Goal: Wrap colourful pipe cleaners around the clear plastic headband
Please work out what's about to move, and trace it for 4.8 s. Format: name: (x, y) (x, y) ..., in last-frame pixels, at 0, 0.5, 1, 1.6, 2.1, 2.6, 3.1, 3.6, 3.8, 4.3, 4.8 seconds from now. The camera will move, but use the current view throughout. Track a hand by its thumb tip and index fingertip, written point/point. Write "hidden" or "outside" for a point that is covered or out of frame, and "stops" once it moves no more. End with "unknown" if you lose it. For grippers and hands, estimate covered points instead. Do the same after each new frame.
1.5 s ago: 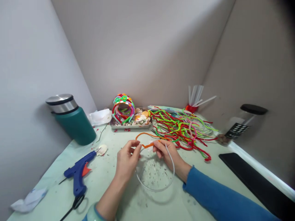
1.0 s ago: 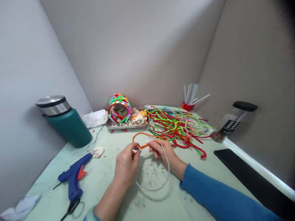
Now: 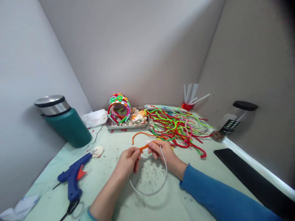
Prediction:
clear plastic headband: (147, 195) (151, 193) (151, 194) (152, 194) (151, 195) (142, 192) (143, 193) (144, 195) (145, 196) (142, 192) (140, 192)
left hand: (143, 150)/(141, 157) (142, 154)/(142, 154) (141, 153)/(142, 152) (143, 151)/(144, 154) (144, 150)/(143, 156) (138, 147)/(138, 151) (138, 151)/(141, 151) (135, 154)/(139, 154) (135, 153)/(139, 154) (138, 147)/(138, 154) (139, 149)/(140, 150)
right hand: (150, 143)/(149, 153) (150, 143)/(149, 151) (150, 143)/(149, 152) (150, 143)/(149, 153) (150, 144)/(149, 152) (154, 138)/(147, 142) (148, 149)/(145, 150) (148, 150)/(144, 151) (147, 150)/(144, 151) (152, 141)/(146, 144) (147, 148)/(145, 150)

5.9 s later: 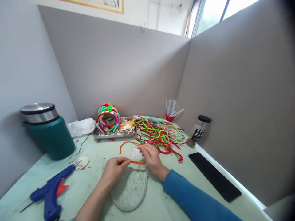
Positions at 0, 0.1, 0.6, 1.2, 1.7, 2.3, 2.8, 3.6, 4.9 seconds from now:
clear plastic headband: (127, 210) (126, 211) (126, 217) (126, 217) (116, 207) (116, 207) (117, 210) (115, 208) (120, 195)
orange pipe cleaner: (138, 163) (138, 163) (140, 165) (140, 166) (141, 169) (141, 170) (142, 169) (144, 174) (145, 175)
light pink pipe cleaner: (169, 134) (169, 134) (169, 134) (169, 134) (168, 137) (173, 133) (186, 124) (172, 130) (142, 143)
hot pink pipe cleaner: hidden hidden hidden hidden hidden hidden hidden (193, 155) (179, 159)
left hand: (131, 160)/(131, 164) (132, 160)/(131, 164) (134, 163)/(134, 166) (135, 164)/(134, 168) (136, 165)/(134, 170) (136, 166)/(134, 171) (137, 165)/(135, 170) (137, 169)/(138, 171) (131, 159)/(133, 166)
right hand: (143, 148)/(137, 150) (148, 145)/(143, 146) (162, 141)/(161, 143) (158, 144)/(156, 145) (169, 139)/(168, 140) (173, 137)/(171, 138) (181, 133)/(179, 133) (170, 139)/(168, 139) (134, 150)/(135, 152)

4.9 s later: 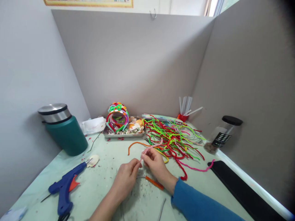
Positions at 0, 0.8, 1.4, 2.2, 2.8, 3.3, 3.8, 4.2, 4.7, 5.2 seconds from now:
light pink pipe cleaner: (151, 147) (142, 152) (139, 155) (100, 198) (99, 198) (98, 198) (98, 198) (99, 197) (97, 199) (103, 190)
left hand: (139, 163)/(142, 171) (130, 160)/(134, 160) (136, 161)/(136, 153) (136, 160)/(140, 159) (137, 160)/(139, 161) (138, 160)/(140, 163) (139, 161)/(140, 165) (137, 161)/(139, 162) (138, 161)/(139, 163) (138, 161)/(141, 162)
right hand: (142, 154)/(144, 155) (153, 144)/(148, 148) (146, 150)/(141, 153) (141, 159)/(138, 160) (141, 159)/(141, 162) (143, 154)/(141, 155) (141, 158)/(142, 159) (141, 158)/(142, 159) (142, 159)/(142, 160) (143, 155)/(142, 154)

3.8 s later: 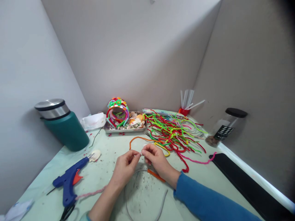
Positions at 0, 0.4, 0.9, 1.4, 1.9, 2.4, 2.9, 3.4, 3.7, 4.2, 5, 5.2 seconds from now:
clear plastic headband: (128, 213) (128, 213) (128, 213) (128, 213) (128, 213) (128, 213) (128, 213) (128, 213) (128, 213) (128, 213) (135, 213) (135, 212)
orange pipe cleaner: (156, 176) (156, 176) (156, 176) (156, 176) (156, 176) (156, 176) (156, 176) (156, 176) (156, 176) (156, 176) (150, 163) (150, 164)
light pink pipe cleaner: (101, 191) (102, 190) (100, 192) (106, 184) (141, 151) (145, 146) (150, 140) (129, 147) (119, 136) (133, 135) (143, 136) (143, 137)
left hand: (140, 155)/(141, 158) (139, 155)/(141, 156) (139, 155)/(141, 157) (140, 155)/(143, 155) (139, 155)/(142, 156) (136, 154)/(138, 156) (132, 150)/(135, 151) (135, 148)/(137, 150) (133, 147)/(135, 151) (137, 152)/(137, 151) (140, 160)/(144, 162) (141, 161)/(144, 162)
right hand: (143, 152)/(144, 153) (143, 152)/(143, 153) (143, 153)/(144, 154) (144, 149)/(143, 148) (150, 142)/(151, 145) (164, 131)/(164, 135) (171, 127)/(171, 131) (142, 157)/(138, 157) (141, 159)/(138, 156) (145, 151)/(145, 153) (145, 152)/(147, 154) (145, 153)/(147, 155)

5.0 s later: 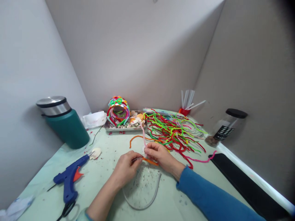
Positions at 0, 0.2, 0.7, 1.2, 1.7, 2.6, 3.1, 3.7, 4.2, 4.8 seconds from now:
clear plastic headband: (136, 208) (136, 208) (136, 208) (136, 211) (137, 209) (138, 213) (140, 215) (139, 216) (139, 216) (144, 213)
orange pipe cleaner: (150, 161) (150, 162) (150, 163) (151, 164) (150, 163) (151, 164) (153, 166) (154, 167) (154, 167) (156, 163)
light pink pipe cleaner: (144, 135) (144, 136) (143, 136) (143, 136) (142, 137) (145, 137) (144, 137) (144, 137) (144, 136) (150, 136)
left hand: (141, 158)/(145, 160) (141, 159)/(145, 160) (142, 159)/(144, 162) (142, 161)/(144, 161) (141, 159)/(144, 162) (143, 161)/(144, 165) (144, 162)/(145, 166) (143, 162)/(145, 166) (143, 162)/(145, 167) (145, 159)/(147, 163)
right hand: (146, 151)/(147, 153) (145, 151)/(147, 154) (145, 152)/(146, 155) (144, 154)/(145, 156) (142, 157)/(144, 157) (143, 155)/(145, 156) (143, 155)/(145, 156) (143, 156)/(145, 158) (143, 156)/(145, 157) (147, 153)/(148, 153)

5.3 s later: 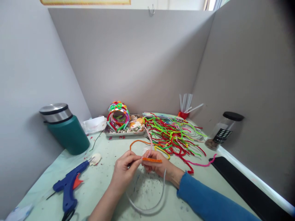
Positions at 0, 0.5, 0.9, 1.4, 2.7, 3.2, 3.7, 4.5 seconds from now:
clear plastic headband: (144, 211) (143, 210) (140, 201) (132, 194) (137, 196) (130, 203) (131, 212) outside
orange pipe cleaner: (152, 160) (148, 155) (144, 152) (141, 151) (142, 159) (144, 168) (154, 172) (157, 180)
light pink pipe cleaner: (151, 140) (171, 153) (171, 172) (173, 165) (156, 160) (153, 145) (151, 131) (133, 138)
left hand: (141, 159)/(144, 160) (140, 156)/(140, 160) (138, 154)/(138, 157) (137, 155)/(136, 157) (137, 162)/(139, 158) (143, 170)/(143, 167) (144, 171)/(145, 166) (154, 173)/(146, 184)
right hand: (144, 162)/(146, 162) (142, 161)/(143, 161) (142, 163)/(138, 160) (146, 157)/(142, 156) (145, 167)/(142, 165) unknown

